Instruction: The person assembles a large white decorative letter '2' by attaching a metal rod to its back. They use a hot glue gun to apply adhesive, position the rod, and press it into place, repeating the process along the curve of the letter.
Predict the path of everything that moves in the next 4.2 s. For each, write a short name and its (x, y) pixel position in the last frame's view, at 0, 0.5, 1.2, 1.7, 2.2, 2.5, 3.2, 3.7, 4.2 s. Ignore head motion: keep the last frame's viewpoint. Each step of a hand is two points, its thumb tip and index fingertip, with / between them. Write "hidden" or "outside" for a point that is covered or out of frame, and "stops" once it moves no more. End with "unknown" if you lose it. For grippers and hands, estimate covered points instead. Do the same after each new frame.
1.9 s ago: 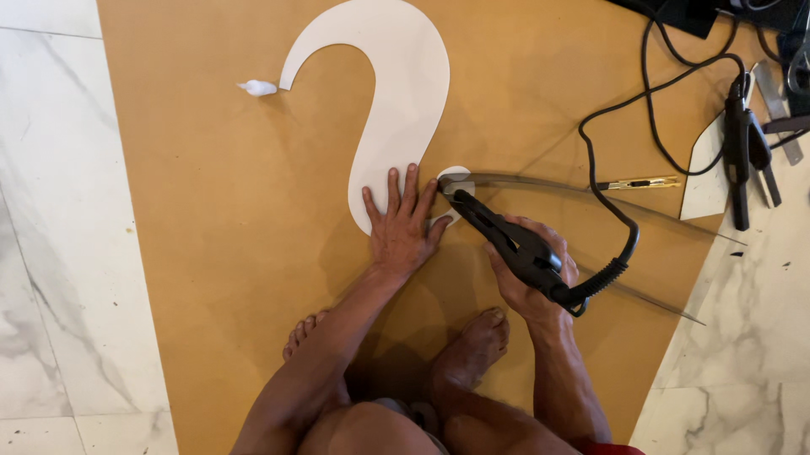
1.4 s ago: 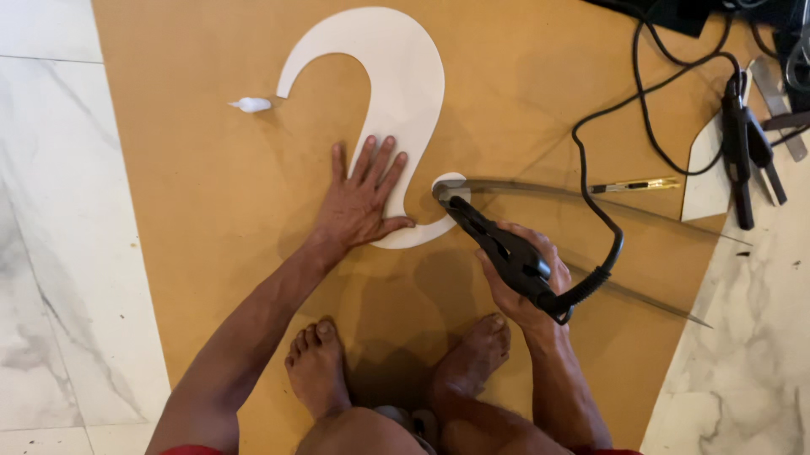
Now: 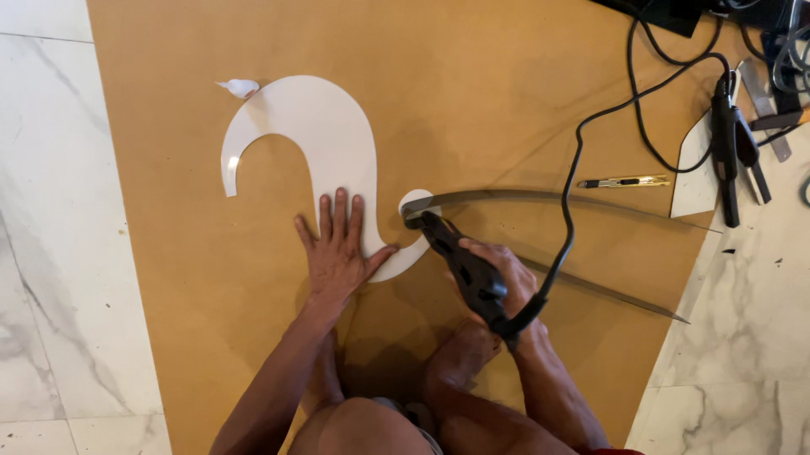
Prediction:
white curved number 2 cutout: (342, 174) (291, 192) (244, 216) (234, 194) (213, 215) (220, 225) (196, 255) (254, 203) (299, 173)
large black corded hair straightener: (470, 272) (410, 289) (357, 291) (339, 284) (319, 273) (314, 280) (268, 297) (363, 224) (425, 190)
long dark flexible strip: (496, 195) (446, 204) (400, 196) (348, 210) (286, 186) (284, 190) (229, 172) (299, 106) (358, 75)
left hand: (396, 247)/(360, 197) (356, 263)/(314, 217) (322, 268)/(269, 230) (309, 259)/(255, 216) (298, 261)/(241, 230) (301, 267)/(246, 240) (285, 279)/(223, 264) (354, 238)/(288, 214) (391, 218)/(331, 186)
right hand: (455, 303)/(470, 250) (411, 312)/(408, 260) (349, 309)/(353, 261) (322, 297)/(333, 260) (303, 279)/(312, 249) (299, 285)/(307, 255) (262, 318)/(261, 269) (347, 232)/(351, 198) (402, 194)/(417, 160)

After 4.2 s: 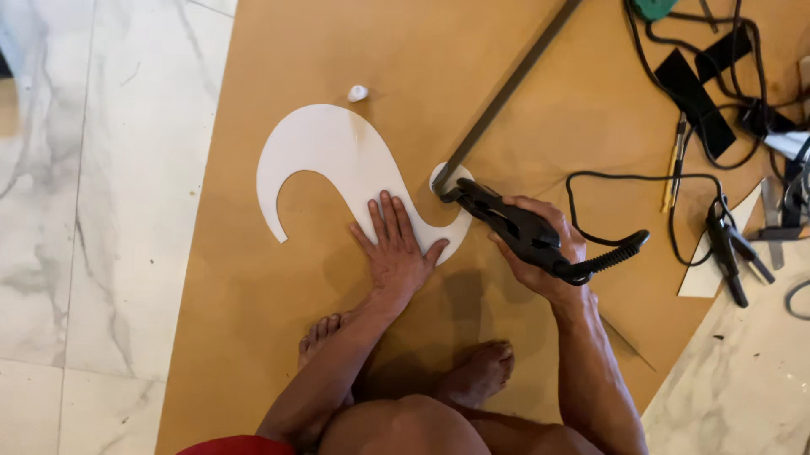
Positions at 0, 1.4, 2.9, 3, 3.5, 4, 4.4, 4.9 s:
white curved number 2 cutout: (370, 179) (378, 189) (388, 177) (389, 178) (379, 186) (379, 186) (379, 186) (365, 197)
large black corded hair straightener: (519, 230) (532, 234) (543, 230) (544, 229) (545, 233) (516, 237) (514, 239) (515, 248)
long dark flexible strip: (487, 116) (491, 114) (493, 117) (494, 117) (498, 112) (458, 115) (459, 118) (456, 122)
left hand: (444, 242)/(397, 199) (464, 240)/(421, 193) (454, 197)/(448, 170) (455, 201)/(452, 172) (477, 161)/(457, 148) (442, 170)/(430, 170) (434, 214)/(420, 162) (426, 203)/(427, 176)
right hand: (493, 228)/(520, 202) (503, 225)/(538, 207) (518, 222)/(550, 205) (517, 221)/(549, 205) (518, 222)/(549, 205) (492, 235)/(518, 208) (489, 234)/(518, 211) (486, 244)/(520, 222)

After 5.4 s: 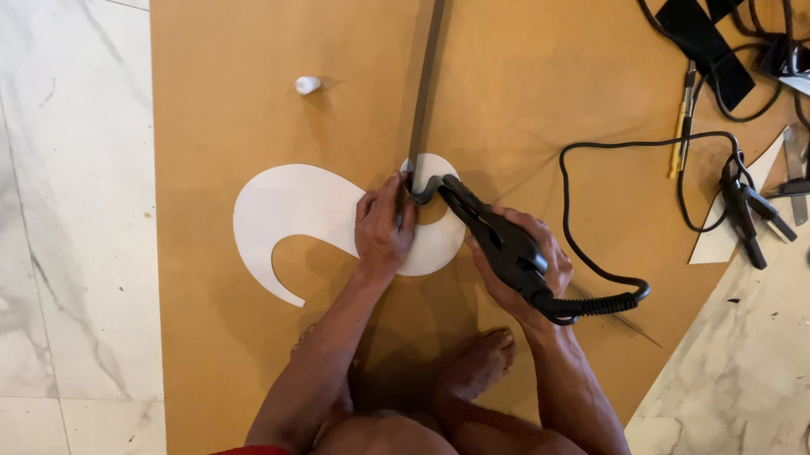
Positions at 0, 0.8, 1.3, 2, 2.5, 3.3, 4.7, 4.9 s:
left hand: (411, 197)/(398, 172) (417, 198)/(397, 171) (414, 199)/(398, 162) (429, 204)/(465, 149) (426, 192)/(461, 143) (424, 187)/(454, 144) (419, 201)/(400, 165) (433, 197)/(395, 161)

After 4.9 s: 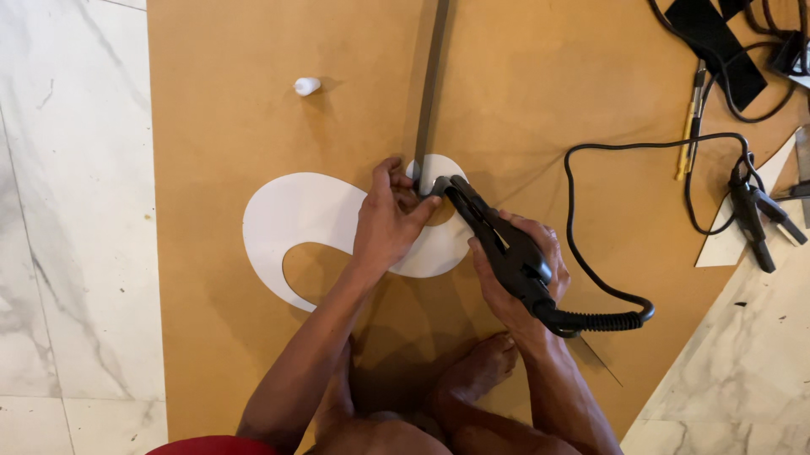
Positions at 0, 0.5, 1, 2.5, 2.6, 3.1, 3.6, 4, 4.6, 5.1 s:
white curved number 2 cutout: (342, 215) (342, 215) (342, 215) (357, 205) (362, 206) (371, 218) (377, 221) (402, 217) stops
large black corded hair straightener: (508, 253) (513, 257) (559, 261) (524, 64) stops
left hand: (434, 200)/(397, 163) (434, 199)/(390, 156) (433, 198)/(389, 154) (429, 238)/(407, 189) (434, 236)/(409, 187) (440, 235)/(408, 189) (442, 234)/(408, 190) (438, 246)/(428, 217) (462, 245)/(439, 211) (445, 234)/(418, 212)
right hand: (472, 238)/(516, 221) (478, 246)/(524, 228) (507, 247)/(572, 216) (476, 219)/(477, 212) stops

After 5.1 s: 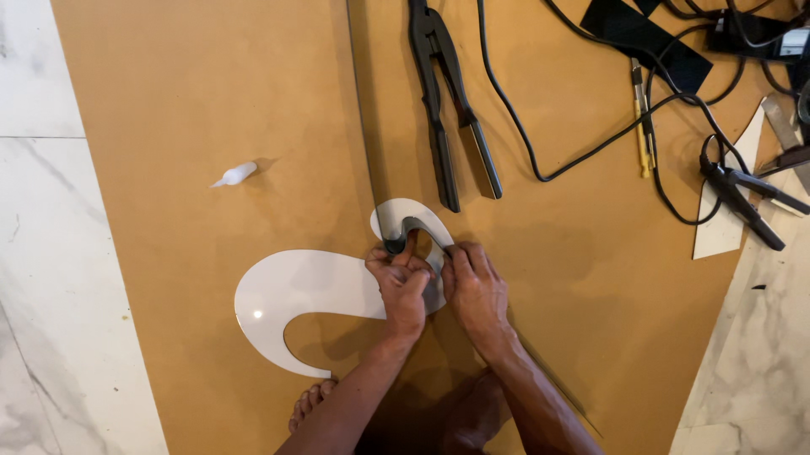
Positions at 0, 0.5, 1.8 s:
left hand: (422, 274)/(390, 258) (418, 271)/(387, 255) (402, 253)/(360, 227)

